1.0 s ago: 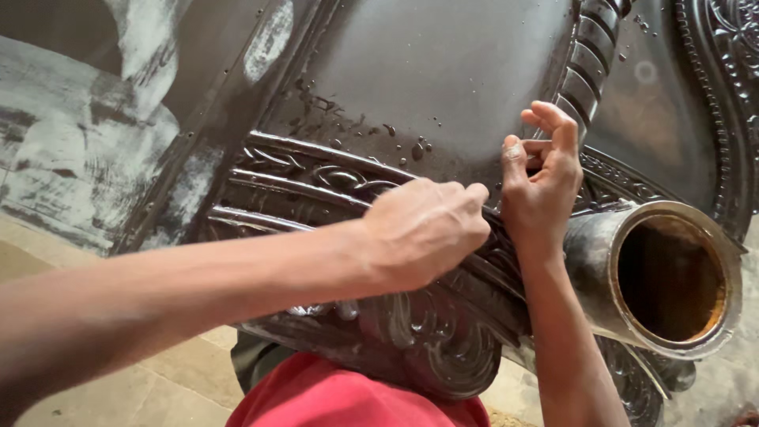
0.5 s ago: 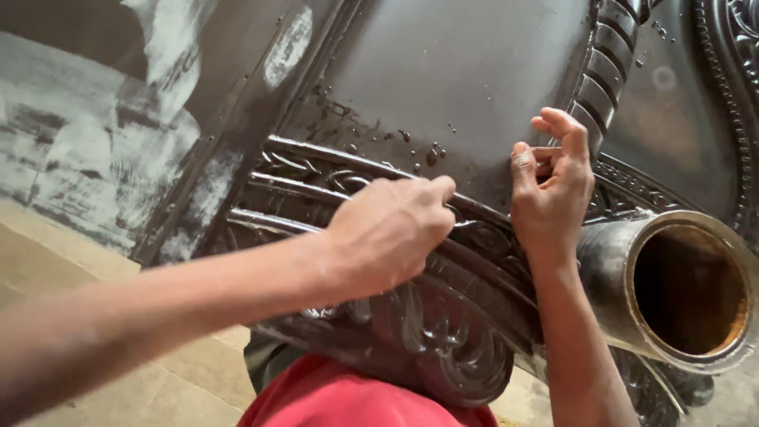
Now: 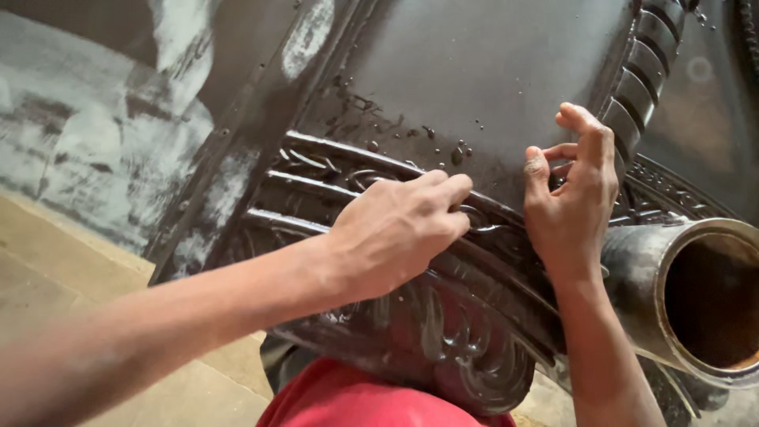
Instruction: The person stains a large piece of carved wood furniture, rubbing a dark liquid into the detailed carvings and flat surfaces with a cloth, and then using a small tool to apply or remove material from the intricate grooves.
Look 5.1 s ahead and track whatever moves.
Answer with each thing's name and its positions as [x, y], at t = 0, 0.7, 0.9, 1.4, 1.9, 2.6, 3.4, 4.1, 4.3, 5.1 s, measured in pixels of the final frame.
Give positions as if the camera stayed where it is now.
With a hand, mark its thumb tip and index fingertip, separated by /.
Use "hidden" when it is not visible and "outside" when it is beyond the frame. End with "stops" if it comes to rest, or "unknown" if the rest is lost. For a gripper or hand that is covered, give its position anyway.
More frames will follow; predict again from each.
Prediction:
small dark stain-soaked cloth: hidden hidden [387, 202] [385, 197] [384, 191] [410, 190] [468, 208] [483, 217] [499, 220] [559, 231]
left hand: [433, 240]/[439, 235] [403, 231]/[407, 225] [370, 215]/[369, 212] [329, 175]/[325, 175] [374, 174]/[378, 170] [402, 195]/[405, 187] [452, 209]/[458, 209] [480, 215]/[486, 212] [489, 222]/[492, 218] [528, 248]/[527, 243]
right hand: [536, 153]/[565, 110] [541, 157]/[576, 115] [543, 155]/[581, 114] [536, 158]/[570, 119] [536, 160]/[570, 118] [533, 157]/[570, 108] [539, 153]/[580, 105] [542, 154]/[583, 106] [553, 157]/[599, 115] [608, 152]/[650, 124]

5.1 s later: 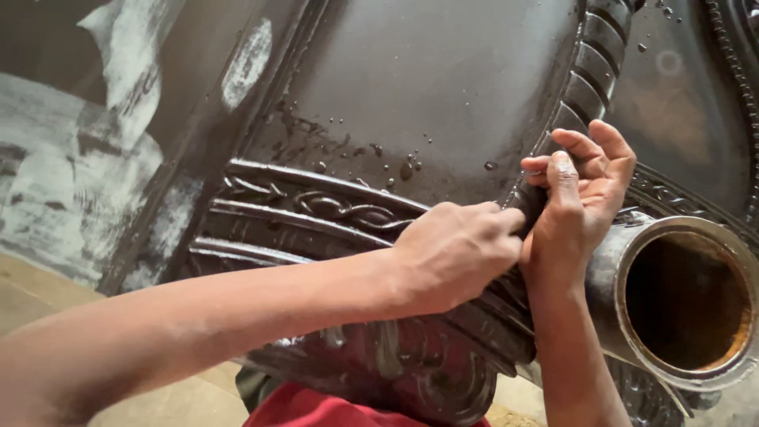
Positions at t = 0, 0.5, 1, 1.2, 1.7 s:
small dark stain-soaked cloth: [515, 241] [343, 221] [304, 188] [290, 209] [289, 210]
left hand: [485, 259]/[485, 254] [326, 214]/[336, 214] [304, 181]/[299, 181] [277, 197]/[288, 198] [274, 201]/[276, 202]
right hand: [559, 158]/[597, 128] [559, 165]/[600, 136] [551, 170]/[589, 140] stops

